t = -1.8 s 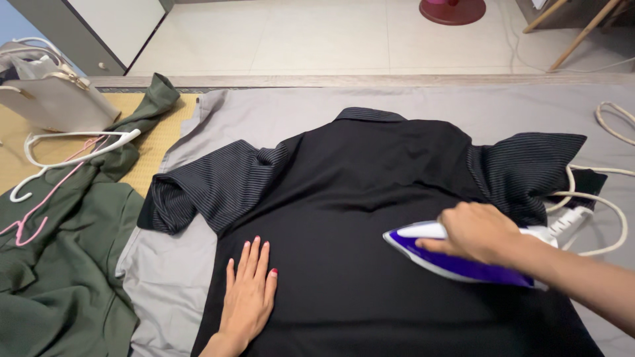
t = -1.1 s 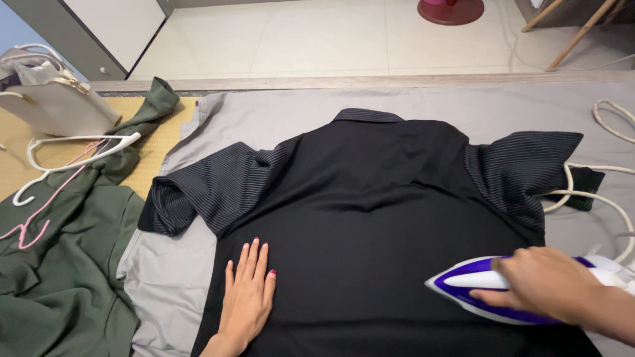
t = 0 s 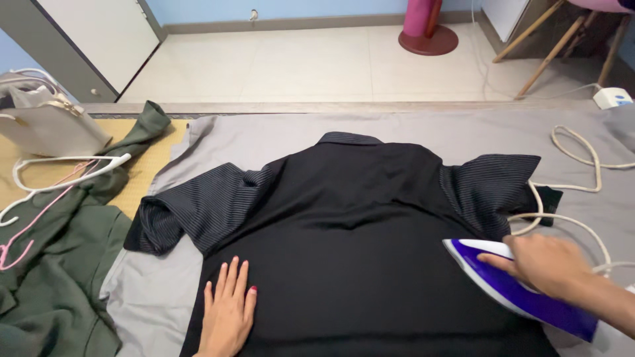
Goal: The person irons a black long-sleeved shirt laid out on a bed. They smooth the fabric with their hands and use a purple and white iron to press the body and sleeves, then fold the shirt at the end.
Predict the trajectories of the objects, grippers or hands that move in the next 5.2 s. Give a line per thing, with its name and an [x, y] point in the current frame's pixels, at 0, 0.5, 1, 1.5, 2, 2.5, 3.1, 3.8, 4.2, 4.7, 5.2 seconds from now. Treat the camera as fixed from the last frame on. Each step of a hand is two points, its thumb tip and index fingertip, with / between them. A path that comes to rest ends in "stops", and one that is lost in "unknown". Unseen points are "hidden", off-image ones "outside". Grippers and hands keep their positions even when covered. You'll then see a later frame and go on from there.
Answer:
purple and white iron: [524, 285] [596, 227] [602, 245] [593, 250] [593, 250] [593, 250] [598, 247] [518, 308] [532, 315] [531, 314] [473, 268]
black shirt with striped sleeves: [352, 253] [352, 253] [351, 248] [355, 248] [355, 251] [353, 277] [355, 274] [355, 264] [353, 265] [350, 260] [360, 263]
left hand: [253, 290]/[243, 262] [217, 274]/[203, 261] [204, 270]/[199, 281] [205, 272]/[201, 280] [189, 270]/[186, 287] [200, 318]/[183, 324] [295, 216]/[292, 201] [429, 179]/[421, 175] [453, 190]/[440, 185] [446, 176]/[445, 176] [427, 174]/[416, 173]
right hand: [483, 257]/[515, 257] [608, 202]/[618, 218] [617, 244]/[605, 245] [538, 289]/[556, 295] [541, 281]/[550, 289] [567, 291]/[586, 295] [590, 265]/[607, 266] [507, 307]/[516, 297] [512, 312]/[528, 309] [507, 285]/[522, 287] [458, 226]/[474, 235]

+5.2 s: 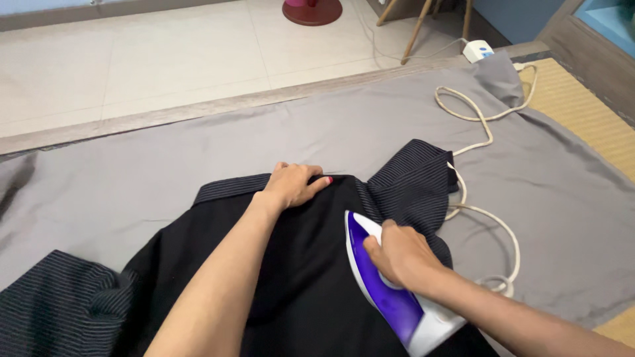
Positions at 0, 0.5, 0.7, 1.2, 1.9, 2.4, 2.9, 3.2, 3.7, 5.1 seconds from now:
purple and white iron: [393, 283] [364, 239] [363, 245] [381, 284] [354, 228] [361, 289] [343, 257] [342, 225] [359, 235] [364, 261]
left hand: [330, 180]/[320, 179] [269, 170]/[263, 173] [250, 180]/[265, 175] [262, 191]/[267, 184] [258, 174]/[246, 180] [253, 176]/[239, 176] [246, 172]/[234, 176] [233, 183]/[219, 182] [187, 221]/[171, 228] [104, 258]/[95, 261]
right hand: [369, 237]/[388, 239] [336, 193]/[355, 199] [338, 199]/[356, 207] [355, 234]/[372, 239] [327, 184]/[343, 188] [335, 246]/[348, 248] [316, 211]/[332, 213] [313, 181]/[327, 185] [331, 188]/[348, 193] [331, 215]/[342, 217]

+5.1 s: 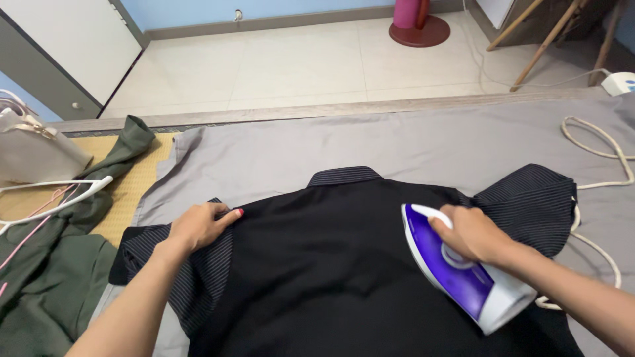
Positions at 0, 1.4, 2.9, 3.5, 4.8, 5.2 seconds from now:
purple and white iron: [461, 268] [348, 336] [295, 299] [301, 332] [291, 335] [269, 333]
black shirt with striped sleeves: [362, 286] [358, 286] [354, 288] [357, 293] [361, 299] [363, 299]
left hand: [240, 213]/[229, 215] [150, 255]/[128, 242] [215, 240]/[203, 232] [200, 262]/[186, 264] [192, 340]/[189, 350] outside
right hand: [433, 217]/[441, 223] [320, 336]/[328, 313] [257, 275]/[271, 267] [262, 332]/[268, 312] [248, 332]/[254, 313] [226, 343]/[232, 323]

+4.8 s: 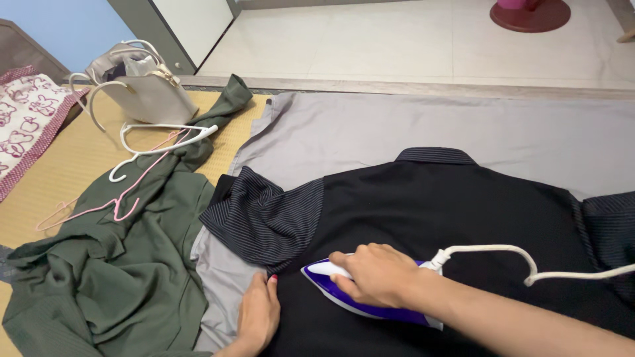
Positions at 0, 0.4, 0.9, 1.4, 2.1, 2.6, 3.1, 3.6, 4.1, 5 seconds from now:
purple and white iron: [372, 290] [351, 283] [350, 286] [399, 294] [372, 269] [381, 267] [362, 227] [358, 219] [351, 252] [374, 222]
black shirt with striped sleeves: [442, 276] [443, 276] [434, 272] [434, 272] [434, 272] [430, 257] [428, 250] stops
left hand: [272, 276]/[267, 284] [275, 293]/[270, 301] [276, 303]/[268, 286] [307, 295]/[310, 258] [308, 211]/[306, 197] [314, 171]/[310, 172] stops
right hand: [335, 277]/[338, 263] [314, 281]/[317, 266] [311, 280]/[316, 262] [364, 257]/[383, 253] [344, 224]/[349, 248] [378, 239]/[371, 256] [349, 181]/[345, 197] [344, 173]/[339, 189] [339, 215]/[332, 236] [361, 175]/[360, 192]

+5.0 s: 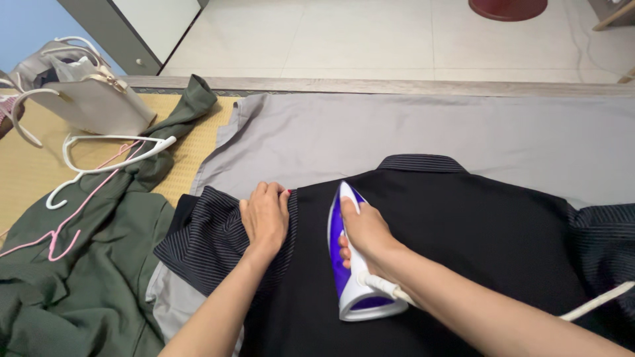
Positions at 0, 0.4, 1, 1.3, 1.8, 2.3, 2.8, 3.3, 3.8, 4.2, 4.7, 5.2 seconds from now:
purple and white iron: [361, 255] [378, 254] [391, 279] [416, 302] [410, 257] [414, 272] [465, 323] [545, 315] [492, 277] [482, 248] [511, 305] [487, 245]
black shirt with striped sleeves: [425, 278] [423, 297] stops
left hand: [287, 192]/[283, 195] [330, 220]/[327, 191] [336, 241]/[325, 211] [335, 242]/[324, 213] [333, 243]/[324, 214] [332, 244]/[323, 215] [377, 269]/[366, 231] [390, 284]/[379, 242] [400, 284]/[394, 243] [401, 284]/[394, 244] [398, 292]/[392, 252] [396, 292]/[385, 253]
right hand: [344, 200]/[343, 219] [364, 198]/[360, 216] [374, 222]/[369, 241] [406, 248]/[395, 266] [400, 198]/[395, 217] [404, 213]/[397, 232] [456, 277]/[445, 300] [533, 252]/[519, 284] [477, 212]/[465, 235] [474, 185]/[463, 212] [492, 236]/[486, 267] [479, 183]/[467, 211]

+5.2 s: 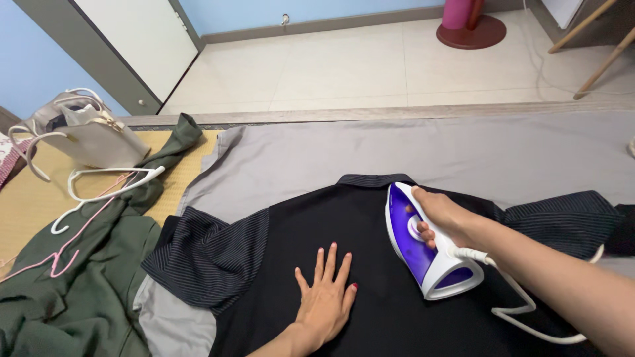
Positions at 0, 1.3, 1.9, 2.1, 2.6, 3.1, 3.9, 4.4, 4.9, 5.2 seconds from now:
purple and white iron: [427, 243] [481, 266] [506, 319] [510, 330] [476, 263] [510, 317] outside outside outside outside
left hand: [354, 288]/[346, 256] [353, 294]/[347, 260] [354, 293]/[348, 258] [352, 292]/[347, 257] [349, 294]/[345, 258] [389, 310]/[386, 271] [474, 302]/[473, 267] [563, 305]/[572, 274] [574, 255]/[549, 204] [499, 231]/[492, 227]
right hand: [416, 191]/[409, 215] [471, 208]/[464, 233] [488, 255]/[491, 288] [488, 264]/[486, 295] [462, 207]/[459, 234] [488, 255]/[494, 290] outside outside outside outside

